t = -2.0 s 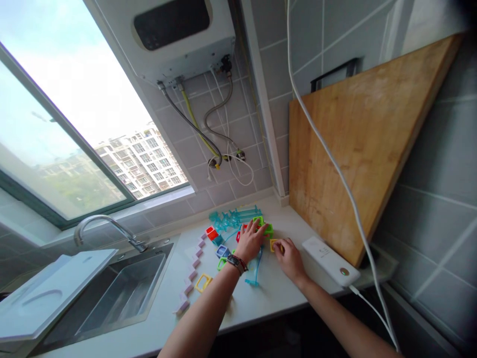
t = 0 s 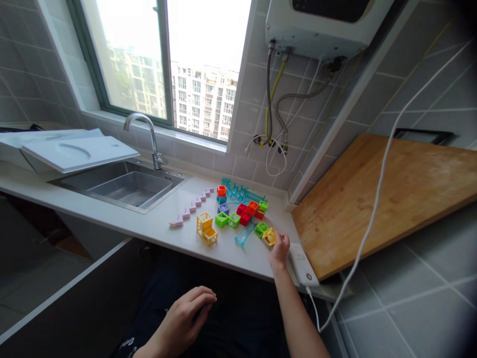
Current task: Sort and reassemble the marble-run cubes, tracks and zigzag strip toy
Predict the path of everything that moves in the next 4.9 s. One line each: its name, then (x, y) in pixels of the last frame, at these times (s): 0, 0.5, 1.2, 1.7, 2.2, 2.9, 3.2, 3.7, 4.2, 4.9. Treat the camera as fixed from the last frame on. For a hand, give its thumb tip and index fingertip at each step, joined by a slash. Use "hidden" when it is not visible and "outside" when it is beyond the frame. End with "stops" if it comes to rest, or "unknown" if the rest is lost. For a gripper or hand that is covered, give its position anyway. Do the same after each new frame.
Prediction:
single yellow cube: (270, 237) (274, 238) (276, 236) (272, 233) (272, 234) (272, 233) (267, 231) (235, 231) (221, 231) (222, 234)
block of joined yellow cubes: (206, 230) (206, 230) (207, 230) (214, 231) (214, 234) stops
left hand: (209, 307)/(218, 305) (219, 319)/(229, 322) (204, 235)/(198, 215) (207, 235)/(204, 229) (206, 233)/(204, 229) (206, 234)/(207, 231) (206, 233)/(207, 231) (206, 233)/(207, 231) (206, 235)/(207, 232) (205, 238)/(207, 232)
right hand: (277, 232)/(277, 236) (279, 236)/(275, 229) (285, 232)/(279, 230) (279, 231)/(274, 225) (279, 231)/(272, 227) (280, 232)/(274, 229) (270, 232)/(271, 225) (238, 237)/(241, 224) (222, 232)/(223, 225) (219, 243)/(225, 229)

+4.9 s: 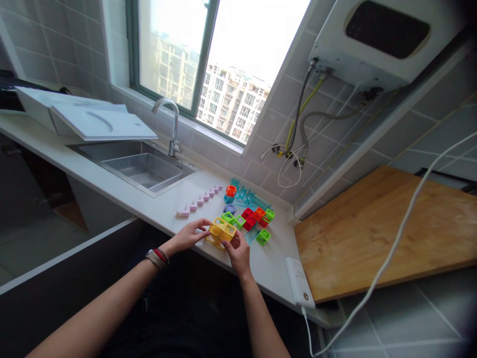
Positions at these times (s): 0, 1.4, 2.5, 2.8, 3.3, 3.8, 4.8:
block of joined yellow cubes: (218, 234) (220, 233) (219, 235) (218, 245) (223, 241) (219, 243) (217, 246)
left hand: (211, 234)/(212, 228) (215, 237)/(215, 230) (220, 234)/(214, 222) (219, 230)/(215, 222) (225, 229)/(219, 219) (225, 243)/(220, 226) (220, 245)/(217, 227)
right hand: (224, 242)/(231, 229) (227, 239)/(224, 236) (234, 238)/(233, 237) (233, 240)/(231, 235) (233, 241)/(232, 231) (229, 243)/(228, 232) (236, 239)/(234, 230)

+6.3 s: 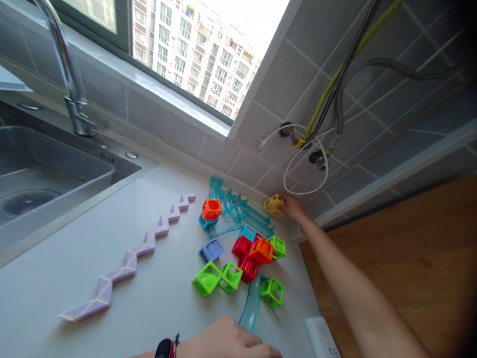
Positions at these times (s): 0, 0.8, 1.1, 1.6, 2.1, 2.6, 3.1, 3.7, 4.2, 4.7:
green cube: (272, 292) (272, 292) (272, 292) (272, 292) (272, 292) (272, 292) (272, 292) (274, 290) (268, 292) (264, 300)
green cube: (208, 279) (208, 279) (208, 279) (208, 279) (208, 279) (208, 279) (208, 275) (208, 278) (209, 276) (216, 305)
translucent teal straight track: (252, 305) (252, 305) (252, 305) (252, 305) (252, 305) (252, 305) (252, 305) (252, 305) (252, 305) (234, 307)
left hand: outside (263, 325)/(269, 310) (256, 327)/(257, 326) (250, 323)/(245, 323) (218, 290)/(213, 285) (196, 267)/(195, 263) (217, 285)/(223, 275) (218, 288)/(220, 276) (192, 259)/(191, 248) (218, 292)/(223, 284)
right hand: (279, 207)/(277, 195) (300, 220)/(298, 216) (311, 290)/(304, 279) (276, 316)/(268, 310) (265, 320)/(257, 315) (265, 318)/(257, 313) (265, 318)/(257, 313) (282, 309)/(290, 292) (269, 306)/(280, 288) (261, 307)/(270, 290)

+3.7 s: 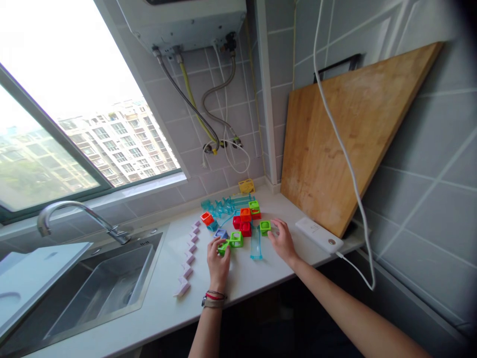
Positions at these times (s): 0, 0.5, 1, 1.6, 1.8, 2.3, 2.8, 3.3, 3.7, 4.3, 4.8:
green cube: (265, 228) (264, 231) (264, 237) (279, 230) (276, 231) (257, 247) (248, 252) (247, 255) (257, 262) stops
translucent teal straight track: (256, 243) (256, 243) (245, 250) (257, 246) (257, 245) (245, 249) (245, 249) (256, 240) (257, 234) (262, 232) (262, 232)
left hand: (228, 247)/(227, 242) (207, 245)/(206, 243) (226, 247)/(226, 242) (245, 253)/(248, 251) (245, 254)/(249, 252) (240, 250)/(243, 248) (246, 256)/(247, 254) (251, 259)/(245, 246) (261, 270)/(258, 252) (225, 250)/(223, 245) (227, 253)/(221, 245)
right hand: (270, 232)/(271, 222) (266, 236)/(265, 225) (261, 240)/(261, 229) (287, 221)/(274, 222) (286, 220)/(273, 223) (263, 234)/(252, 239) (250, 238)/(245, 246) (259, 246)/(256, 242) (266, 233)/(263, 231) (261, 247)/(258, 249) (224, 243)/(214, 238)

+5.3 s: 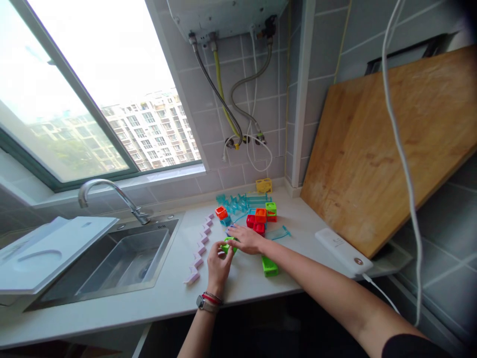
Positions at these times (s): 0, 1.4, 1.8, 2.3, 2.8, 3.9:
green cube: (270, 266) (269, 255) (270, 255) (266, 257) (267, 260) (270, 254)
green cube: (228, 246) (236, 267) (234, 267) (240, 270) stops
left hand: (233, 248)/(228, 246) (241, 270)/(236, 253) (240, 272)/(234, 257) (247, 278)/(239, 270) (252, 280)/(244, 266) (252, 276)/(246, 259)
right hand: (229, 241)/(226, 232) (270, 264)/(266, 248) (272, 257)/(267, 246) (268, 268)/(265, 249) (269, 264)/(265, 250) (272, 261)/(274, 252)

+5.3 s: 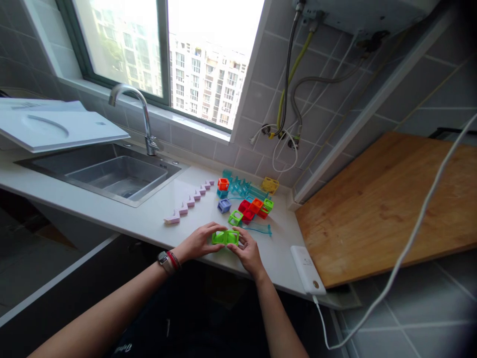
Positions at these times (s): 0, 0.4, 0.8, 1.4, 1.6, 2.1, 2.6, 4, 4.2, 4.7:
green cube: (232, 239) (230, 239) (228, 234) (228, 234) (227, 234) (226, 233) (226, 236) (207, 213) stops
green cube: (219, 238) (218, 239) (216, 234) (215, 233) (214, 234) (214, 233) (213, 235) (198, 221) stops
green cube: (236, 218) (236, 218) (236, 218) (236, 218) (236, 218) (233, 213) (232, 218) (249, 221) (243, 221) (234, 231)
periwinkle blue cube: (224, 206) (224, 206) (224, 206) (224, 206) (224, 206) (226, 206) (225, 213) (222, 220) stops
left hand: (224, 246)/(229, 231) (224, 246)/(228, 232) (223, 241)/(227, 227) (222, 236)/(222, 228) (221, 236)/(222, 228) (221, 236)/(222, 229) (221, 238)/(225, 220) (203, 217)/(199, 209) (200, 215)/(198, 209) (207, 223)/(196, 213)
right hand: (229, 246)/(233, 229) (228, 248)/(232, 229) (236, 238)/(238, 227) (242, 232)/(240, 228) (240, 225)/(239, 218) (236, 221)/(237, 211) (234, 223)/(232, 219) (258, 213)/(247, 212) (245, 224)/(240, 214) (234, 241)/(232, 226)

